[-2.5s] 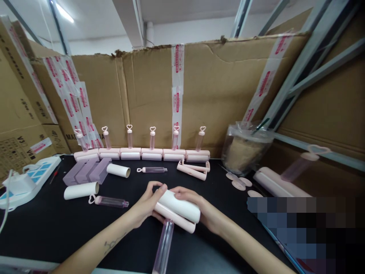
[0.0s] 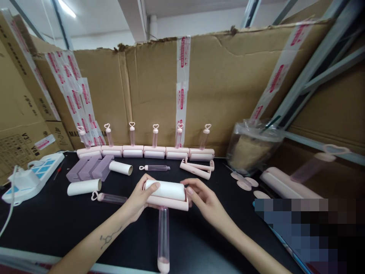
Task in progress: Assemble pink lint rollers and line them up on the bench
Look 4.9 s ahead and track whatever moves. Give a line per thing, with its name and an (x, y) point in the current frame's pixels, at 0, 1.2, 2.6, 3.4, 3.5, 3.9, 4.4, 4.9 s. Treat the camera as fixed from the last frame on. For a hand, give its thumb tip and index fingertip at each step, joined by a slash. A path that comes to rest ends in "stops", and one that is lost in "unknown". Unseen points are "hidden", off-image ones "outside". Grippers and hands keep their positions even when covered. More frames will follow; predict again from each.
pink lint roller with heart handle: (165, 204) (158, 178) (168, 188) (167, 188) (167, 187) (164, 186) (152, 171) (147, 154)
white adhesive roll: (165, 190) (157, 164) (171, 176) (171, 178) (170, 177) (168, 175) hidden hidden
translucent purple roller cover: (103, 167) (103, 167) (176, 160) (175, 169) (173, 170) (170, 171) (151, 159) (140, 152)
left hand: (160, 182)/(156, 185) (162, 195)/(165, 193) (171, 203)/(170, 202) (170, 200)/(169, 200) (169, 200)/(168, 200) (167, 199)/(167, 199) (157, 182)/(162, 180) (151, 189)/(162, 180)
right hand: (184, 189)/(182, 184) (122, 164)/(118, 156) (193, 163)/(191, 158) (183, 173)/(181, 160) (181, 176)/(177, 163) (176, 181)/(173, 166) (164, 215)/(145, 221) (153, 154)/(147, 150)

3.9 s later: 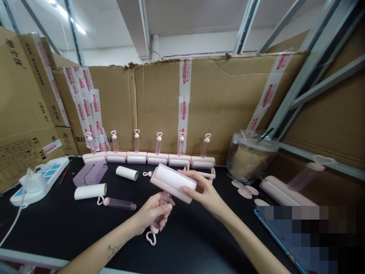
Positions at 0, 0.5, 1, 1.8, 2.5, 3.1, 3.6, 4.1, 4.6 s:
pink lint roller with heart handle: (169, 191) (157, 177) (155, 160) (149, 160) stops
translucent purple roller cover: (176, 177) (157, 165) (148, 158) (149, 166) stops
clear handle with heart loop: (118, 203) (118, 203) (118, 203) (118, 203) (118, 203) (127, 204) (153, 198) stops
pink U-shaped roller frame: (199, 177) (199, 177) (199, 177) (199, 177) (199, 177) (199, 177) (195, 175) (195, 182) (177, 192)
left hand: (174, 203)/(172, 204) (163, 187)/(167, 185) (159, 193)/(168, 185) (178, 237)/(178, 230) (123, 175)/(122, 175) (126, 209)/(131, 203) (162, 202)/(162, 195) (160, 201)/(163, 192) (161, 199)/(163, 190)
right hand: (181, 186)/(178, 172) (171, 218)/(153, 223) (160, 160)/(155, 156) (146, 143)/(145, 142) (183, 151)/(182, 152) (190, 184)/(188, 183) (194, 179)/(194, 175) (200, 184)/(199, 187) (176, 194)/(171, 183)

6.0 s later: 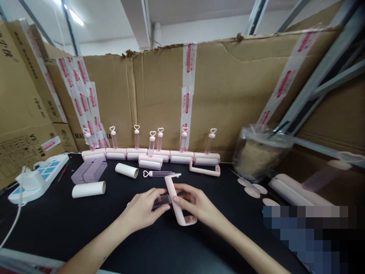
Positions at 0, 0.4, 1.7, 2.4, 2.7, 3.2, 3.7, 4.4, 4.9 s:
clear handle with heart loop: (159, 201) (159, 210) (153, 215) stops
pink U-shaped roller frame: (175, 202) (175, 211) (177, 219) stops
white adhesive roll: (127, 170) (127, 170) (137, 178) (152, 191) (160, 194) (161, 197) (165, 199) (168, 200) (157, 191)
round pink end cap: hidden hidden hidden hidden (197, 180) (176, 198) (184, 196) (181, 196) hidden
left hand: (165, 206)/(166, 193) (163, 213)/(161, 207) (136, 184)/(141, 174) (153, 198)/(158, 182) (161, 202)/(164, 183) (164, 204)/(167, 184) (167, 208)/(169, 186) (171, 210)/(171, 186) (156, 187)/(150, 172)
right hand: (173, 199)/(169, 188) (171, 202)/(169, 201) (229, 175)/(231, 176) (230, 187)/(230, 190) (203, 174)/(198, 176) (178, 195)/(173, 189) (185, 190)/(179, 186) (178, 202)/(173, 183) (223, 182)/(220, 181)

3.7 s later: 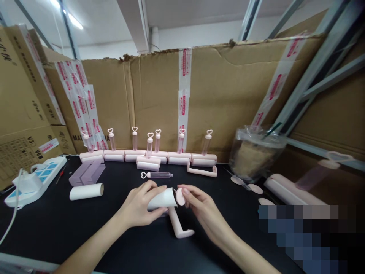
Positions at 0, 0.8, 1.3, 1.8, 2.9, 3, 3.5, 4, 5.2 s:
clear handle with heart loop: (150, 215) (150, 215) (150, 215) (150, 215) (150, 215) (150, 215) (150, 215) (150, 215) (161, 209)
pink U-shaped roller frame: (175, 219) (175, 219) (175, 219) (175, 219) (175, 219) (175, 219) (175, 219) (175, 219) (177, 206)
white adhesive roll: (161, 199) (165, 201) (153, 191) (154, 182) (161, 188) (164, 188) (165, 189) (169, 189) (188, 197)
round pink end cap: hidden hidden hidden hidden (196, 183) (188, 184) (184, 189) (187, 184) hidden
left hand: (164, 208)/(166, 187) (168, 210)/(168, 186) (153, 187)/(147, 173) (146, 176)/(139, 172) (152, 182)/(151, 177) (153, 183)/(152, 180) (156, 185)/(151, 182) (160, 188)/(156, 187) (164, 216)/(165, 190)
right hand: (182, 190)/(176, 186) (174, 202)/(170, 184) (218, 182)/(216, 181) unknown

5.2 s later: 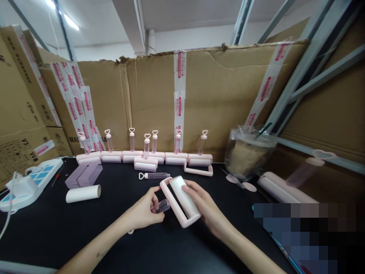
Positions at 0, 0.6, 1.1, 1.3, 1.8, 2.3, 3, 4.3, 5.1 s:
clear handle with heart loop: (159, 209) (159, 209) (160, 218) (163, 228) (172, 242) (169, 245) (161, 238) (158, 242) (162, 246)
pink U-shaped roller frame: (173, 205) (173, 203) (174, 200) (175, 202) (176, 211) (176, 214) (169, 207) (165, 209) (168, 215)
white adhesive roll: (184, 196) (186, 191) (182, 183) (181, 187) (186, 190) (179, 198) (167, 194) (163, 196) (165, 198)
left hand: (161, 215)/(162, 190) (170, 217)/(159, 185) (174, 213)/(156, 183) (166, 197)/(159, 186) (160, 195)/(161, 188) (160, 197)/(162, 186) (158, 188)/(157, 182) (164, 194)/(158, 186) (165, 197)/(161, 190)
right hand: (183, 185)/(178, 179) (187, 186)/(182, 177) (183, 188)/(181, 176) (180, 191)/(181, 179) (185, 191)/(183, 182) (181, 196)/(181, 193) (185, 192)/(186, 203) (183, 194)/(183, 196) (182, 190)/(184, 200)

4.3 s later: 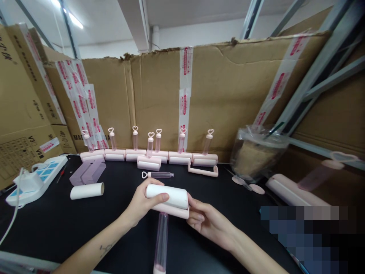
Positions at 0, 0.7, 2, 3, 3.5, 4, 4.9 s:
clear handle with heart loop: (162, 243) (167, 248) (164, 240) (165, 231) (163, 241) (159, 230) (157, 231)
pink U-shaped roller frame: (169, 210) (173, 217) (166, 205) (170, 197) (172, 196) (169, 199) (171, 202)
white adhesive roll: (168, 196) (170, 199) (165, 193) (166, 187) (169, 183) (171, 187) (175, 192)
translucent purple roller cover: (94, 172) (94, 172) (94, 172) (94, 172) (93, 172) (162, 147) (180, 183)
left hand: (168, 194)/(162, 186) (170, 197)/(165, 190) (164, 194)/(159, 183) (169, 201)/(169, 197) (163, 192)/(172, 197) (167, 201)/(166, 196) (171, 204)/(169, 200)
right hand: (188, 195)/(188, 197) (188, 191)/(189, 202) (183, 198)/(181, 187) (122, 165)/(117, 156) (93, 175)/(91, 169) (159, 136)/(153, 141) (181, 179)/(180, 173)

